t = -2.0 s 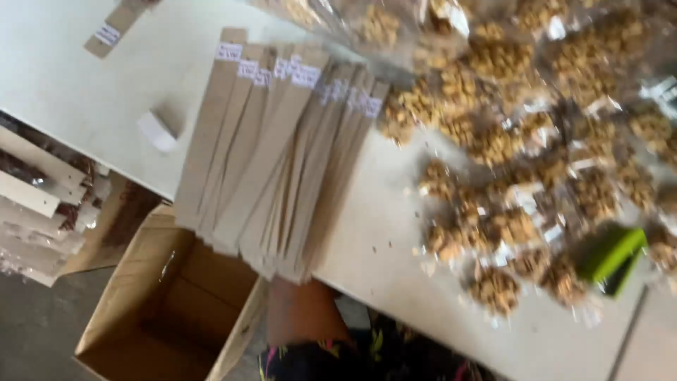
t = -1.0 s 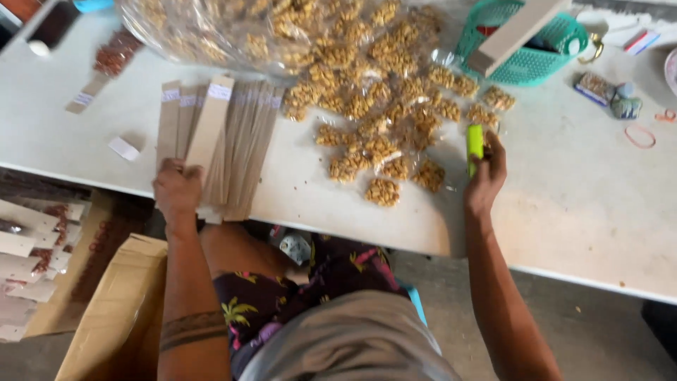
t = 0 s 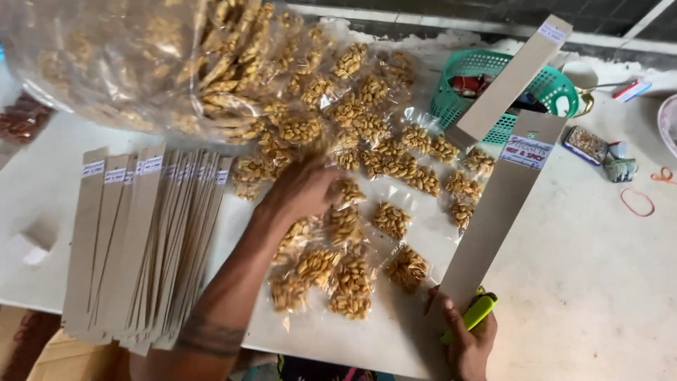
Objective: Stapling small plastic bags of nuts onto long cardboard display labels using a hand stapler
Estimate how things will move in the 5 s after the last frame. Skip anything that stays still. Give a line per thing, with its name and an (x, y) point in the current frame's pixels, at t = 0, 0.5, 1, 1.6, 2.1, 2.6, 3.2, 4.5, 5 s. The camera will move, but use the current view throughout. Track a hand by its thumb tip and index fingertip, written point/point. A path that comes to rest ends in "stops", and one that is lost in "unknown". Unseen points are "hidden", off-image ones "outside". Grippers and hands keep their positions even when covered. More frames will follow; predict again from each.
green hand stapler: (473, 314) (482, 315) (471, 318) (375, 273) (370, 276) (380, 286) (361, 272) (374, 236) (372, 243)
long cardboard label strip: (497, 212) (517, 221) (459, 206) (354, 183) (358, 199) (324, 217) (339, 214) (342, 184) (339, 197)
small bag of nuts: hidden hidden hidden (338, 322) (347, 310) (331, 314) (340, 327) (348, 287) (349, 300)
small bag of nuts: hidden hidden hidden hidden hidden hidden hidden (317, 283) (343, 274)
left hand: (347, 184)/(354, 165) (384, 168)/(389, 145) (331, 212)/(323, 197) (329, 286)/(322, 282) (331, 290)/(325, 281) (319, 291)/(316, 289) (331, 298)/(326, 295) (312, 259)/(307, 252) (335, 251)/(322, 243)
right hand: (446, 301)/(451, 295) (448, 319)/(455, 305) (443, 300)/(463, 296) (357, 265)/(368, 264) (348, 274)/(359, 270) (380, 256)/(379, 253) (358, 242)/(365, 233) (350, 241)/(358, 236) (343, 245)/(354, 235)

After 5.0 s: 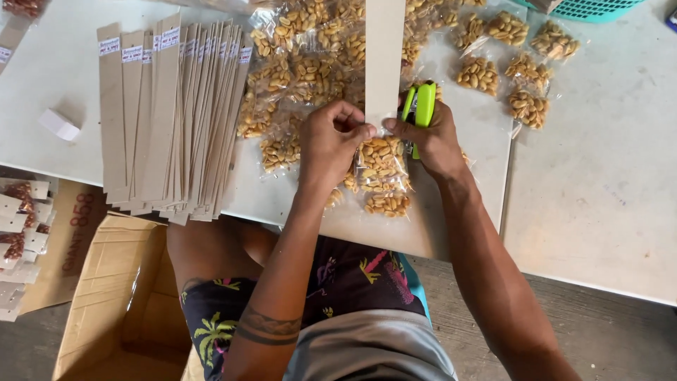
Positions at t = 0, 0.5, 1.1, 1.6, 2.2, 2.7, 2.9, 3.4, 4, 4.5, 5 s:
green hand stapler: (420, 111) (444, 112) (414, 89) (418, 92) (421, 98) (424, 78) (415, 68) (416, 86) (422, 85) (419, 85) (426, 63)
long cardboard label strip: (384, 58) (389, 56) (376, 44) (370, 54) (375, 63) (390, 58) (398, 48) (387, 58) (388, 53) (382, 64) (395, 53)
small bag of nuts: (385, 183) (380, 183) (383, 182) (390, 183) (386, 188) (385, 189) (386, 191) (393, 195) (388, 191) stops
small bag of nuts: (381, 156) (379, 160) (380, 157) (385, 157) (383, 173) (387, 174) (388, 174) (391, 175) hidden hidden hidden
small bag of nuts: hidden hidden hidden (332, 129) (379, 149) (384, 151) (385, 155) (389, 155) (386, 162) (385, 166) hidden
small bag of nuts: hidden hidden hidden hidden (269, 85) (269, 85) (269, 85) (282, 89) (388, 128) (383, 131) (385, 135)
left hand: (374, 129)/(360, 119) (374, 131)/(362, 126) (374, 133)/(364, 125) (311, 108)/(319, 102) (377, 125)/(365, 116) (379, 124)/(371, 123) (375, 130)/(374, 126) (275, 107)/(277, 89) (376, 107)/(371, 103) (374, 115)/(369, 107) (376, 113)/(374, 109)
right hand: (383, 124)/(395, 114) (447, 82)/(427, 95) (393, 76)/(395, 81) (379, 112)/(393, 94) (382, 118)/(399, 96) (437, 49)/(420, 75) (415, 39)/(401, 77) (390, 108)/(395, 88) (393, 94)/(402, 86) (384, 99)/(397, 87) (439, 28)/(423, 53)

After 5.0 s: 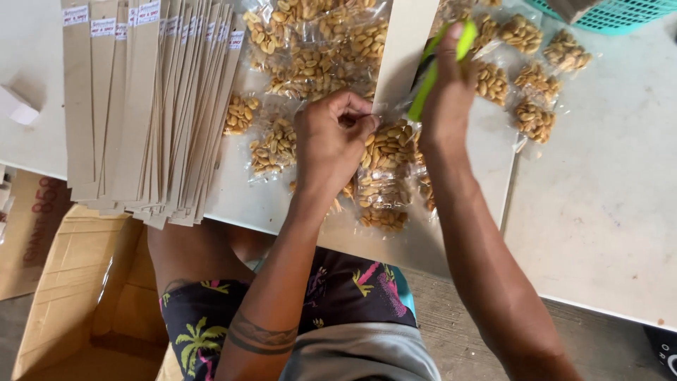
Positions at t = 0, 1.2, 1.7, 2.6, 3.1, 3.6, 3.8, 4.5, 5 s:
green hand stapler: (436, 69) (448, 75) (448, 75) (437, 35) (442, 54) (453, 59) (453, 60) (474, 9) outside
long cardboard label strip: (403, 55) (407, 43) (402, 44) (415, 27) (390, 38) (407, 35) (406, 34) (443, 4) outside
small bag of nuts: (383, 199) (391, 196) (392, 197) (402, 191) (407, 188) (404, 193) (403, 195) hidden hidden
small bag of nuts: (388, 146) (400, 132) (396, 147) hidden hidden hidden hidden hidden hidden
small bag of nuts: hidden (366, 99) (396, 116) (403, 124) (397, 115) (401, 144) (402, 148) hidden hidden
small bag of nuts: hidden hidden hidden hidden (312, 8) (402, 104) (405, 111) (414, 113) (524, 156)
left hand: (377, 119)/(376, 115) (355, 80)/(356, 84) (387, 88)/(378, 73) (394, 96)/(389, 91) (303, 24)/(301, 16) (383, 78)/(378, 65) (389, 77)/(386, 70) (397, 80)/(401, 75) (482, 199)/(474, 168)
right hand: (455, 32)/(432, 57) (409, 87)/(426, 70) (408, 79)/(424, 73) outside/(424, 43) (402, 71)/(418, 53) (409, 69)/(429, 59) (410, 74)/(428, 53) outside/(450, 11) (562, 60)/(613, 23)

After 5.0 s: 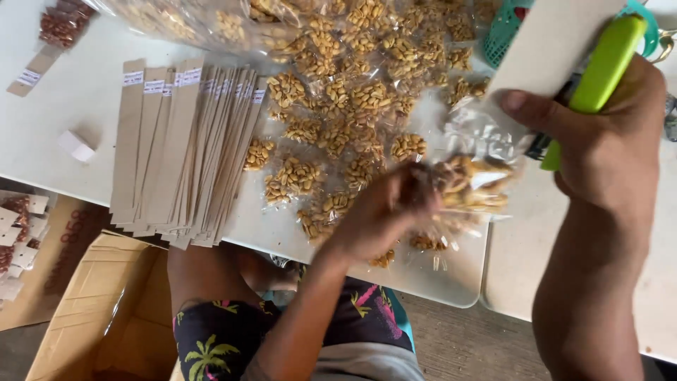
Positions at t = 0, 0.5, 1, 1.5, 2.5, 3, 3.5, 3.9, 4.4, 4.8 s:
green hand stapler: (598, 85) (463, 138) (444, 133) (421, 137) (420, 140) (433, 121) (418, 122) (412, 128) (415, 128) (423, 126)
long cardboard label strip: (545, 58) (432, 136) (416, 117) (392, 122) (390, 118) (397, 122) (391, 118) (382, 121) (384, 103) (392, 100)
small bag of nuts: hidden (450, 271) (396, 256) (396, 262) (394, 272) (396, 272) (409, 268) (404, 273) (388, 261) (390, 267)
small bag of nuts: (474, 178) (440, 196) (408, 183) (396, 186) (397, 208) hidden hidden hidden hidden hidden
small bag of nuts: hidden hidden hidden hidden (283, 141) (283, 141) (283, 141) (277, 139) (372, 151) (390, 158)
left hand: (435, 206)/(437, 188) (401, 293)/(394, 224) (354, 227)/(346, 195) (336, 141)/(334, 138) (382, 163)/(377, 154) (384, 161)/(380, 156) (376, 156)/(372, 146) (290, 152)/(269, 128) (357, 147)/(353, 137) (378, 137)/(375, 134)
right hand: (490, 107)/(522, 82) (429, 143)/(445, 135) (412, 135)/(425, 129) (389, 147)/(400, 135) (390, 156)/(402, 138) (446, 85)/(431, 103) (382, 111)/(389, 112) (378, 138)/(392, 122) (403, 110)/(404, 116) (389, 125)/(402, 119)

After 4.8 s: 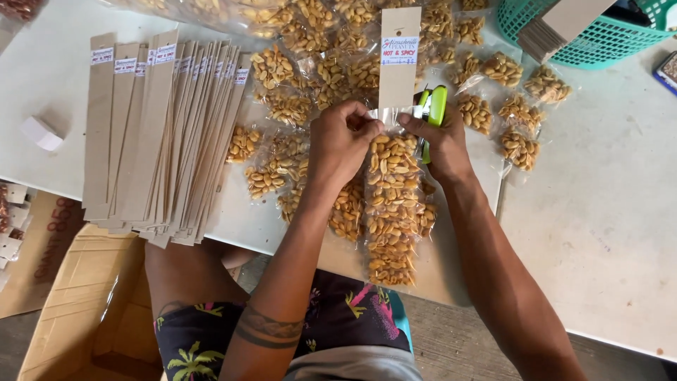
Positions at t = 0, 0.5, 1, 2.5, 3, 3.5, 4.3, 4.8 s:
green hand stapler: (432, 116) (431, 116) (438, 89) (442, 110) (444, 112) (459, 81) (439, 104) (448, 105)
long cardboard label strip: (397, 85) (395, 91) (402, 85) (409, 86) (410, 96) (419, 95) (403, 103) (411, 90)
small bag of nuts: (391, 272) (394, 271) (392, 272) (411, 286) (411, 285) (411, 284) (415, 292) (421, 292)
small bag of nuts: (394, 152) (394, 156) (395, 162) (411, 182) hidden hidden hidden hidden
small bag of nuts: (242, 144) (242, 144) (242, 144) (413, 148) (411, 154) (413, 155) (407, 159) (416, 166)
small bag of nuts: (272, 67) (272, 67) (272, 67) (272, 67) (272, 67) (272, 67) (277, 67) (392, 134)
left hand: (380, 127)/(377, 124) (379, 130)/(379, 124) (379, 134)/(381, 128) (403, 120)/(394, 104) (399, 131)/(391, 119) (402, 130)/(398, 119) (295, 80)/(261, 39) (392, 109)/(381, 118)
right hand: (392, 115)/(407, 107) (399, 119)/(411, 107) (451, 51)/(427, 78) (408, 106)/(412, 98) (403, 121)/(415, 105) (473, 51)/(447, 80) (404, 113)/(422, 112) (434, 80)/(428, 87)

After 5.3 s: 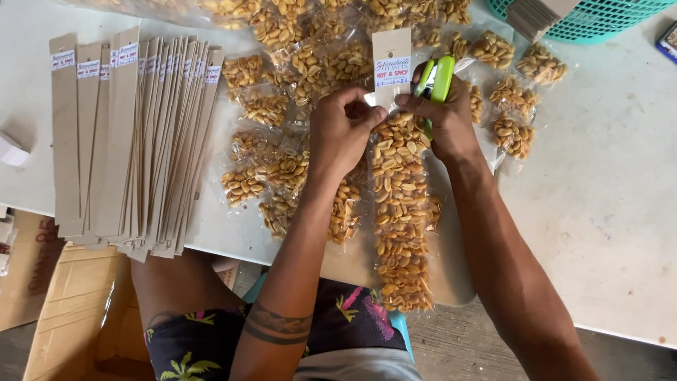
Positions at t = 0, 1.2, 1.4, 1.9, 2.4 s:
green hand stapler: (436, 88) (488, 64) (483, 102) (465, 106) (471, 209)
long cardboard label strip: (392, 76) (363, 83) (363, 76) stops
small bag of nuts: (406, 297) (419, 293) (422, 284) stops
small bag of nuts: (400, 134) (377, 133) (392, 139) stops
left hand: (384, 113)/(380, 110) (359, 102)/(346, 73) (395, 165)/(392, 110) (395, 169)/(410, 135) (402, 171)/(409, 131)
right hand: (397, 101)/(414, 88) (509, 33)/(474, 48) (505, 72)/(478, 86) (463, 83)/(444, 100) (442, 236)/(450, 216)

